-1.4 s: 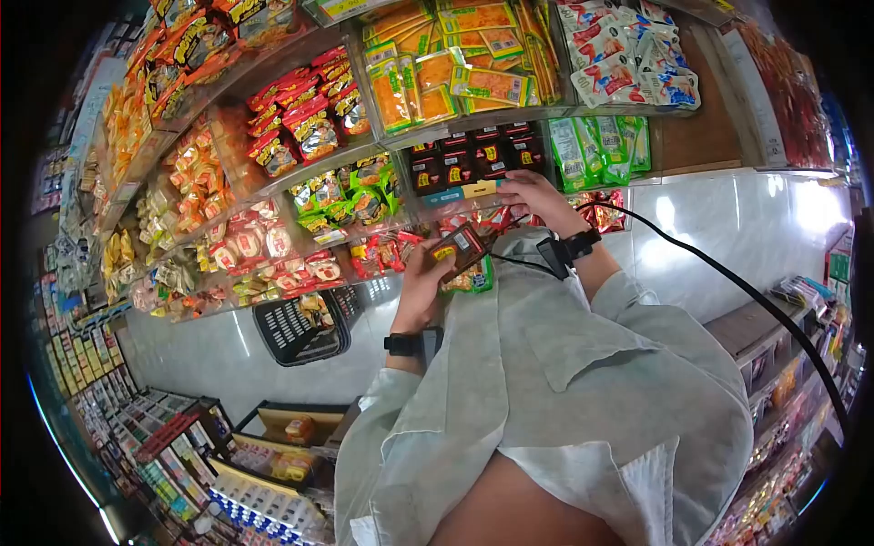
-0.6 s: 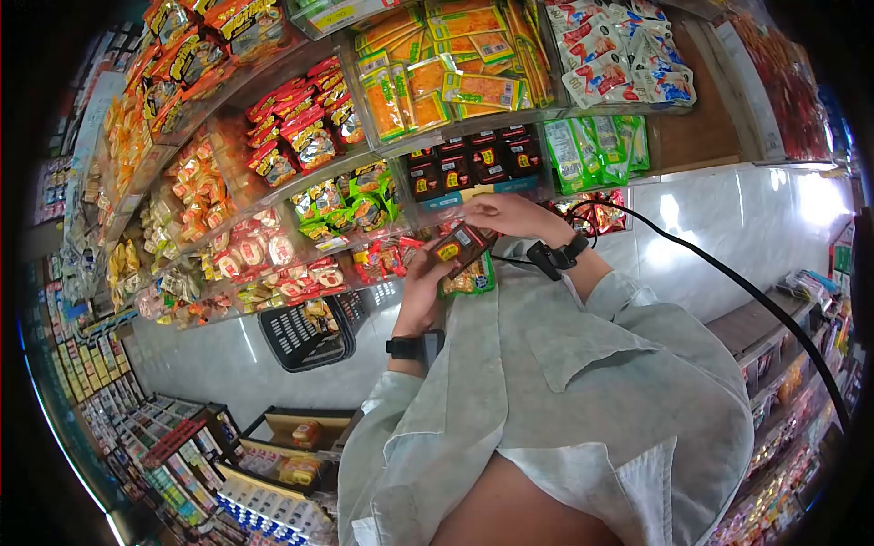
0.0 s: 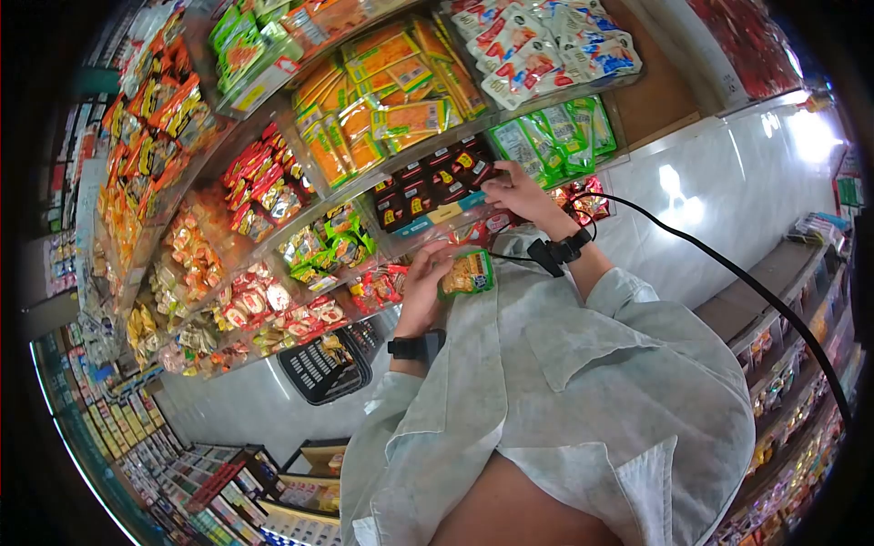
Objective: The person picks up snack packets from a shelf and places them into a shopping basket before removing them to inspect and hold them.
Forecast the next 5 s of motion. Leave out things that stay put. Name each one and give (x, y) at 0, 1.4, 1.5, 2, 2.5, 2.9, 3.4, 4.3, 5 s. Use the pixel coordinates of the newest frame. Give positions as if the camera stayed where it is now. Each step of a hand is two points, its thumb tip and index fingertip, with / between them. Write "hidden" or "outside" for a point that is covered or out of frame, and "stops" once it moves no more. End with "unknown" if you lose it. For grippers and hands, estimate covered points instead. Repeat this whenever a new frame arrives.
small green snack packet: (466, 272) (448, 265) (441, 270) (410, 316) (378, 297) (355, 284) (355, 284) (355, 284) hidden
left hand: (448, 262)/(448, 242) (430, 282)/(417, 247) (419, 289)/(406, 256) (377, 330)/(377, 318) (347, 313)/(353, 311) (378, 345)/(382, 344) (411, 387)/(417, 381) (342, 425)/(348, 420) (328, 450)/(340, 444)
right hand: (485, 187)/(493, 168) (467, 208)/(473, 177) (467, 206)/(475, 174) (416, 281)/(419, 265) (410, 312)/(408, 296) (409, 326)/(401, 309) (426, 380)/(417, 367) (344, 421)/(340, 411) (278, 434)/(278, 429)

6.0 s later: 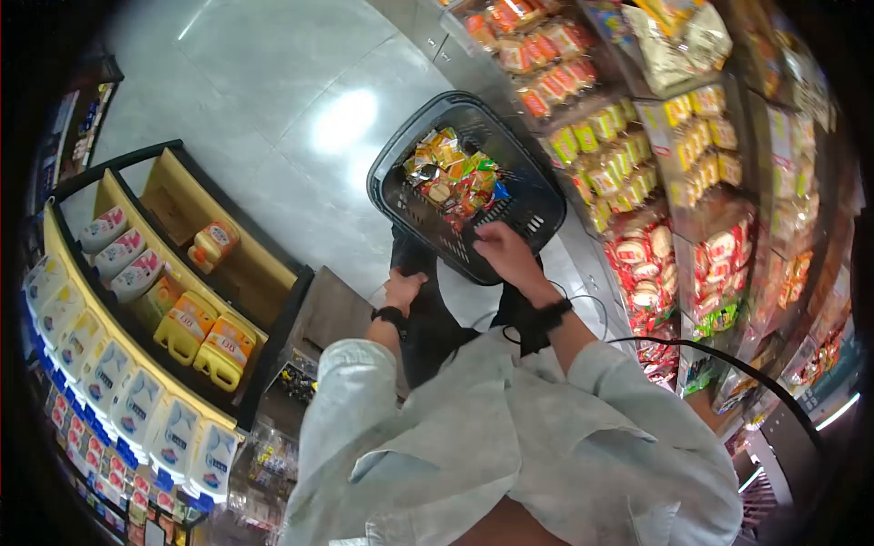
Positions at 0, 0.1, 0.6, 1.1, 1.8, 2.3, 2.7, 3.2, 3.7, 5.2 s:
bunch of yellow and white snack packets: (441, 156) (441, 156) hidden hidden (419, 162) (455, 163) (549, 267) (616, 475) (612, 457) (604, 437)
left hand: (423, 275)/(401, 270) (423, 282)/(396, 268) (402, 264)/(379, 249) (413, 256)/(388, 241) (420, 260)/(395, 246) (414, 261)/(388, 255) (403, 285)/(386, 223) (593, 491)/(602, 446) (601, 464)/(604, 413) (607, 434)/(616, 404)
right hand: (476, 247)/(479, 234) (437, 216)/(446, 207) (429, 157)/(439, 138) (420, 153)/(430, 142) (418, 170)/(417, 148) (456, 180)/(472, 161) (547, 302)/(561, 247) (611, 483)/(619, 449) (602, 479)/(635, 432) (615, 466)/(648, 433)

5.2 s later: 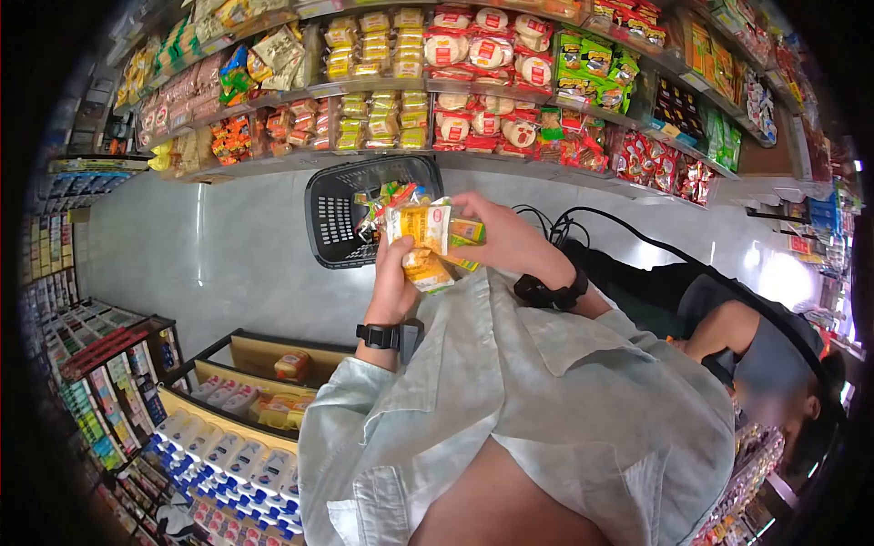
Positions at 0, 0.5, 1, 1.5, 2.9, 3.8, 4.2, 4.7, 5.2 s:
bunch of yellow and white snack packets: (421, 243) (514, 219) (551, 172) (567, 159) (646, 116) (628, 130) (652, 127) (668, 132) (660, 128)
flat orange snack packet with green edges: (464, 239) (556, 208) (596, 173) (624, 158) (714, 62) stops
flat orange snack packet with green edges: hidden hidden hidden hidden hidden (666, 109) (702, 70) (700, 32) (700, 32)
left hand: (410, 238)/(409, 214) (506, 208)/(497, 192) (542, 151)/(551, 154) (563, 141)/(574, 150) (643, 102)/(637, 100) (629, 119)/(625, 115) (650, 111)/(644, 110) (668, 122)/(656, 115) (660, 115)/(651, 109)
right hand: (455, 255)/(454, 199) (562, 221)/(549, 180) (617, 169)/(618, 157) (649, 152)/(652, 151) (692, 111)/(682, 101) (688, 109)/(686, 108) (724, 80)/(722, 76) (701, 105)/(694, 96) (686, 128)/(682, 113)

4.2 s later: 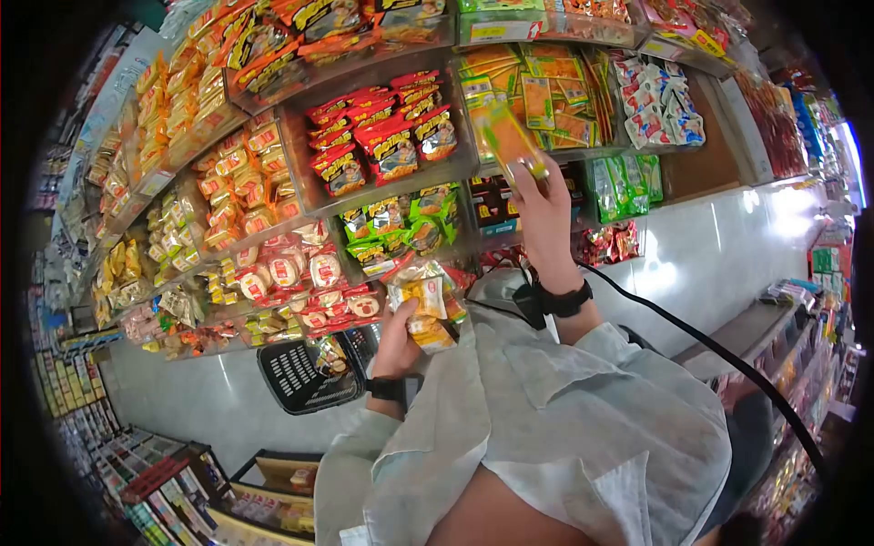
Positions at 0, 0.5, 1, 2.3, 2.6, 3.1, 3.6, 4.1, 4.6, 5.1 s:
bunch of yellow and white snack packets: (426, 310) (454, 302) (438, 305) (474, 301) (481, 298) (450, 310) (407, 333) (407, 317) (437, 299) (440, 308)
flat orange snack packet with green edges: (512, 142) (492, 72) stops
flat orange snack packet with green edges: hidden hidden hidden (511, 197) (509, 111) stops
flat orange snack packet with green edges: hidden hidden hidden hidden hidden hidden hidden hidden (506, 169) (540, 114)
red and clear rice cracker packet: hidden hidden hidden hidden hidden (442, 271) (399, 295) (404, 279) (431, 260) (439, 274)
left hand: (411, 298)/(419, 283) (444, 296)/(440, 278) (428, 294)/(430, 276) (471, 289)/(467, 267) (477, 287)/(472, 267) (442, 299)/(441, 278) (395, 322)/(406, 308) (400, 310)/(408, 292) (424, 288)/(433, 278) (430, 300)/(436, 286)
right hand: (517, 170)/(526, 151) (490, 240)/(481, 225) (466, 296)/(466, 266) (539, 183)/(534, 173) (557, 124)/(561, 103) (485, 295)/(481, 276) (429, 333)/(433, 311) (438, 318)/(439, 298) (530, 187)/(530, 165) (521, 174)/(531, 142)

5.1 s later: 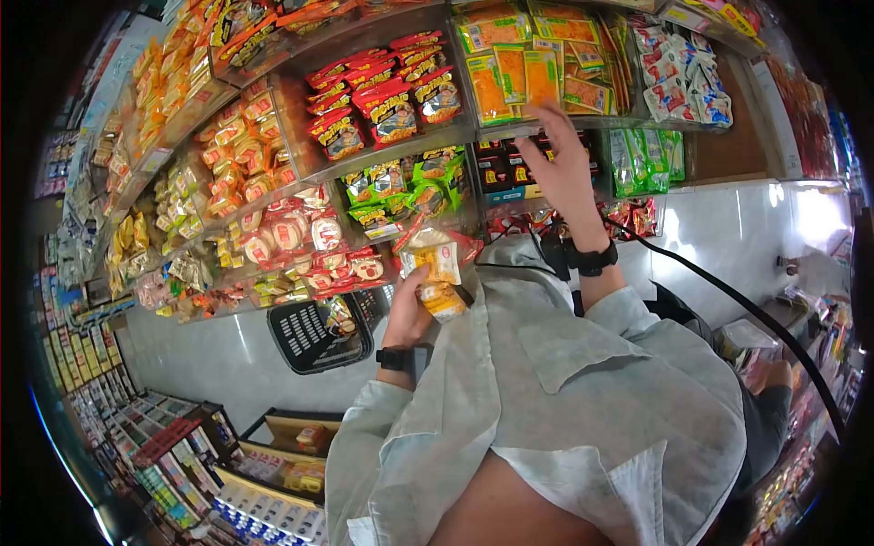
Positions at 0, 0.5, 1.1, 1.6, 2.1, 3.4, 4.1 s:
bunch of yellow and white snack packets: (436, 277) (410, 283) (411, 278) (451, 273) (483, 266) (292, 286) (312, 296)
red and clear rice cracker packet: (436, 242) (408, 248) (410, 247) (485, 233) (532, 220) hidden hidden
left hand: (424, 268)/(432, 254) (397, 277)/(409, 261) (398, 271)/(414, 259) (443, 264)/(450, 252) (474, 252)/(481, 247) (280, 278)/(293, 270) (298, 289)/(315, 277)
right hand: (522, 140)/(534, 105) (456, 205)/(457, 182) (417, 266)/(425, 234) (493, 224)/(502, 212) (540, 209)/(541, 202) (312, 279)/(313, 266) (328, 308)/(334, 289)

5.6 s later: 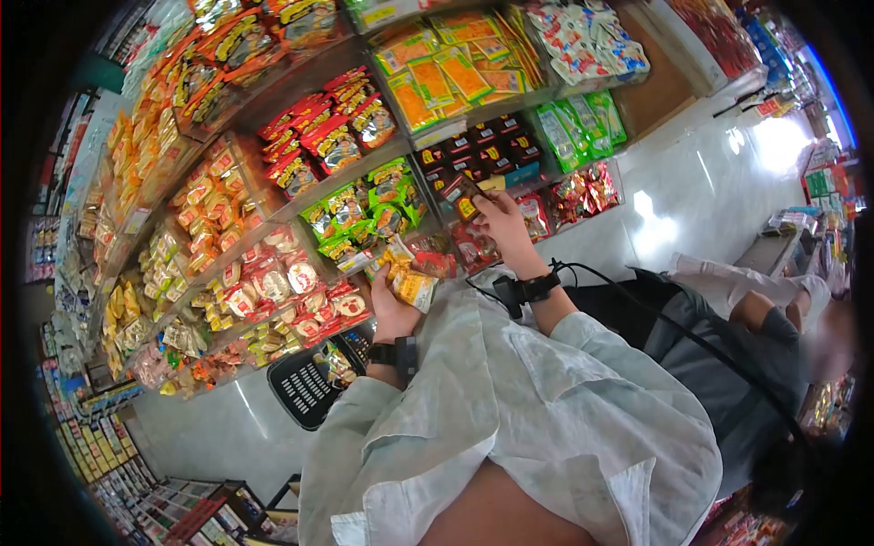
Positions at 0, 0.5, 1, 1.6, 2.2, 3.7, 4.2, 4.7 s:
bunch of yellow and white snack packets: (404, 274) (385, 282) (381, 279) (391, 266) (461, 210) (436, 252) (427, 257) (446, 258)
dark brown snack packet with yellow label: (464, 199) (434, 175) stops
flat orange snack packet with green edges: hidden hidden hidden hidden hidden (494, 153) (482, 160) (498, 13)
left hand: (387, 263)/(402, 255) (368, 273)/(382, 265) (369, 268)/(385, 265) (374, 257)/(389, 250) (443, 205)/(458, 194) (420, 249)/(431, 236) (409, 251)/(421, 241) (429, 251)/(440, 240)
right hand: (477, 197)/(478, 196) (444, 214)/(447, 204) (438, 209)/(438, 190) (426, 205)/(433, 183) (476, 203)/(470, 194) (508, 179)/(503, 155) (512, 166)/(505, 157) (525, 91)/(527, 76)

